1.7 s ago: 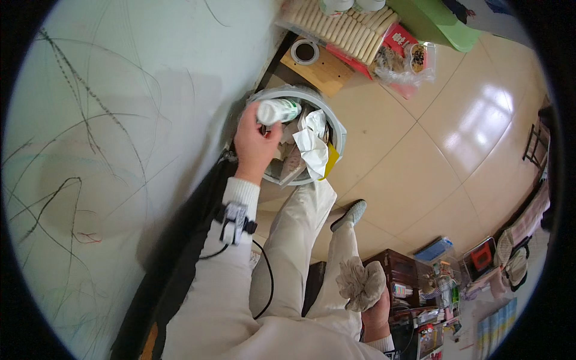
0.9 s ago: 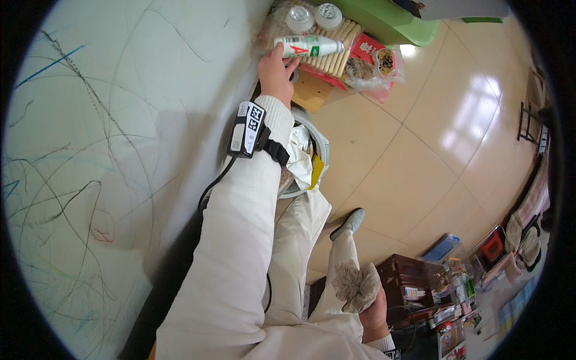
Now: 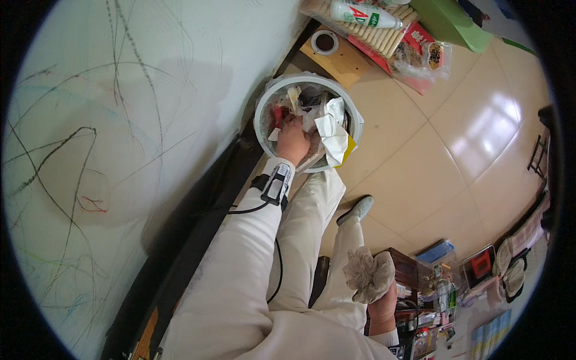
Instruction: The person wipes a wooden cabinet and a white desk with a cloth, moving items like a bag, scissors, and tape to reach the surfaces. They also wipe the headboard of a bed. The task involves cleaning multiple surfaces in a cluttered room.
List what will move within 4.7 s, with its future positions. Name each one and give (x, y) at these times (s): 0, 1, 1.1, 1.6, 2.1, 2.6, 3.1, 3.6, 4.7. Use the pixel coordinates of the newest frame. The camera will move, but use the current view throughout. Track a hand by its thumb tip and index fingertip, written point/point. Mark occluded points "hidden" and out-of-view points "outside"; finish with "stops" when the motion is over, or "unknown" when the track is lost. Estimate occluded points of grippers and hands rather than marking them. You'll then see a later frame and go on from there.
grey-white cleaning cloth: (369, 274) (365, 275) (367, 275) (366, 278) (365, 278) (363, 277) (363, 272) (366, 260) (381, 265)
crumpled white tissue: (332, 130) (343, 127) (359, 124) (359, 98) (359, 98) (359, 98) (359, 98) (359, 98) (279, 125)
yellow snack bag: (348, 148) (348, 148) (340, 148) (322, 133) (312, 140) (306, 142) (306, 132) (296, 120) (319, 135)
white paper sheet: hidden hidden hidden (300, 103) (286, 100) (276, 99) (290, 98) (261, 111) (258, 113)
left hand: (305, 134)/(299, 117) (339, 158)/(329, 127) (330, 150)/(328, 118) (294, 139)/(286, 107) (276, 139)/(270, 109) (268, 136)/(258, 106) (306, 155)/(318, 132) (311, 134)/(313, 121) (288, 153)/(281, 134)
right hand: (390, 273)/(379, 260) (387, 273)/(376, 258) (387, 274)/(376, 259) (386, 277)/(376, 265) (386, 277)/(376, 264) (384, 276)/(373, 265) (384, 271)/(372, 259) (383, 259)/(371, 248) (398, 264)/(388, 252)

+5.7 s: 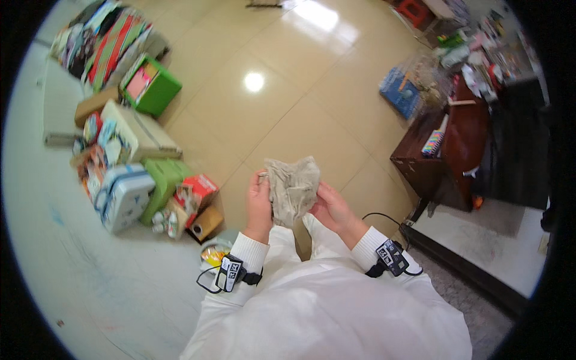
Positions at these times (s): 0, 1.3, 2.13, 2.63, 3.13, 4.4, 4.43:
grey-white cleaning cloth: (292, 189) (358, 31) (424, 139) (435, 186) (449, 185) (462, 202) (467, 199)
left hand: (266, 180)/(267, 171) (355, 13)/(362, 20) (429, 120)/(423, 129) (445, 170)/(435, 172) (461, 181)/(456, 184) (404, 143)/(402, 146) (405, 144)/(403, 147)
right hand: (317, 182)/(301, 177) (375, 74)/(376, 70) (446, 149)/(439, 140) (446, 196)/(442, 179) (456, 190)/(451, 180) (457, 196)/(456, 196) (463, 193)/(462, 192)

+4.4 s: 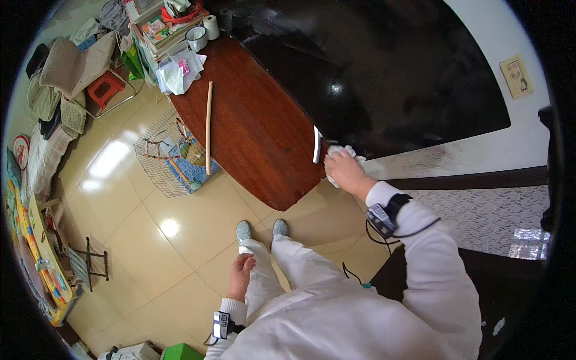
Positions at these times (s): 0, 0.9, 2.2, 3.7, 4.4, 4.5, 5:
grey-white cleaning cloth: (344, 160) (399, 107) (273, 53) (244, 22) outside (236, 8) outside
left hand: (250, 259)/(253, 257) (269, 246)/(271, 244) (230, 211)/(233, 210) (212, 200)/(215, 201) (210, 202)/(214, 203) (209, 203)/(212, 203) (209, 196)/(213, 196)
right hand: (333, 168)/(330, 164) (385, 140)/(375, 121) (274, 69)/(267, 65) (246, 36)/(245, 33) outside (234, 22)/(233, 18) outside

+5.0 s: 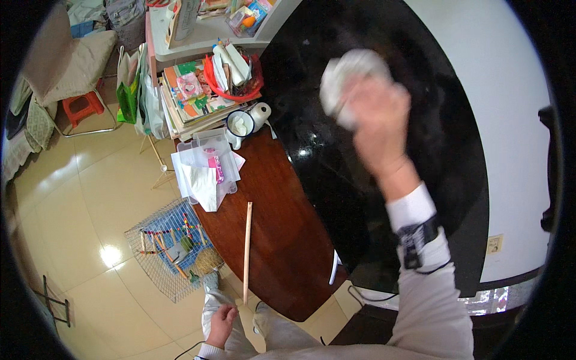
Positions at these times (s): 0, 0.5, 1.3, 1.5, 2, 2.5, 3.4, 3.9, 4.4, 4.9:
grey-white cleaning cloth: (355, 83) (306, 65) (324, 18) (292, 81) (308, 176) (406, 150) (314, 190) (367, 282) (367, 272) (299, 223)
left hand: (233, 310)/(234, 309) (234, 315)/(235, 315) (234, 314)/(235, 312) (230, 314)/(231, 312) (234, 315)/(235, 313) (246, 317)/(247, 316) (253, 327)/(254, 325) (263, 328)/(263, 325) (273, 333)/(272, 330) (248, 334)/(248, 332)
right hand: (357, 114)/(348, 100) (296, 87)/(294, 82) (314, 39)/(309, 31) (288, 103)/(288, 99) (306, 196)/(304, 193) (393, 180)/(386, 163) (314, 208)/(313, 206) (363, 294)/(364, 293) (369, 287)/(366, 282) (308, 253)/(305, 235)

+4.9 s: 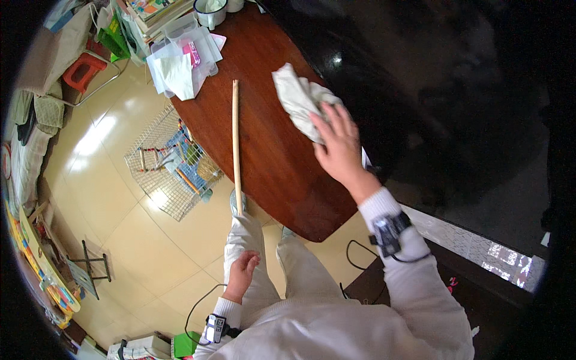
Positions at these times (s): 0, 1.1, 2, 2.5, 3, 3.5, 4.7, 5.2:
grey-white cleaning cloth: (304, 101) (317, 227) (342, 242) (308, 231) (327, 198) (329, 198) (339, 151) (326, 152)
left hand: (255, 258)/(257, 255) (270, 267)/(272, 263) (288, 265)/(288, 261) (289, 231)/(296, 216) (280, 240)/(285, 222) (283, 244)/(287, 226) (278, 256)/(282, 239) (286, 259)/(287, 242)
right hand: (322, 144)/(313, 117) (324, 244)/(319, 233) (339, 241)/(342, 233) (305, 236)/(312, 222) (317, 208)/(330, 196) (323, 203)/(332, 194) (329, 160)/(334, 156) (326, 152)/(328, 149)

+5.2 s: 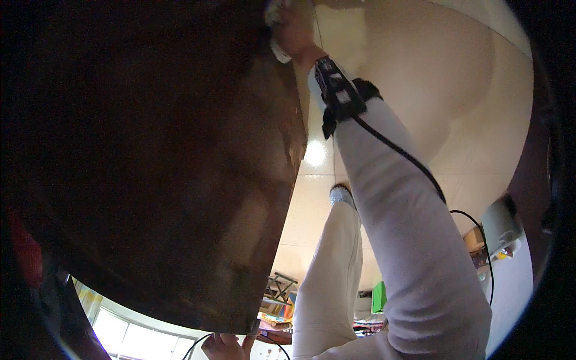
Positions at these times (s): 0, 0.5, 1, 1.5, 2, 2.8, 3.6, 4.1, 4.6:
grey-white cleaning cloth: (277, 27) (295, 188) (301, 299) (285, 329) (284, 303) (234, 297) (174, 192) (161, 187) (207, 195)
left hand: (257, 334)/(233, 325) (256, 323)/(227, 313) (260, 301)/(231, 293) (253, 324)/(266, 307) (271, 304)/(281, 290) (231, 309)/(229, 291) (186, 196)/(176, 189) (160, 187)/(153, 185) (209, 201)/(195, 193)
right hand: (274, 29)/(275, 18) (298, 191)/(301, 173) (317, 301)/(302, 280) (291, 335)/(281, 318) (227, 330)/(205, 323) (198, 320)/(171, 306) (208, 330)/(175, 312) (214, 336)/(177, 317) (205, 331)/(171, 313)

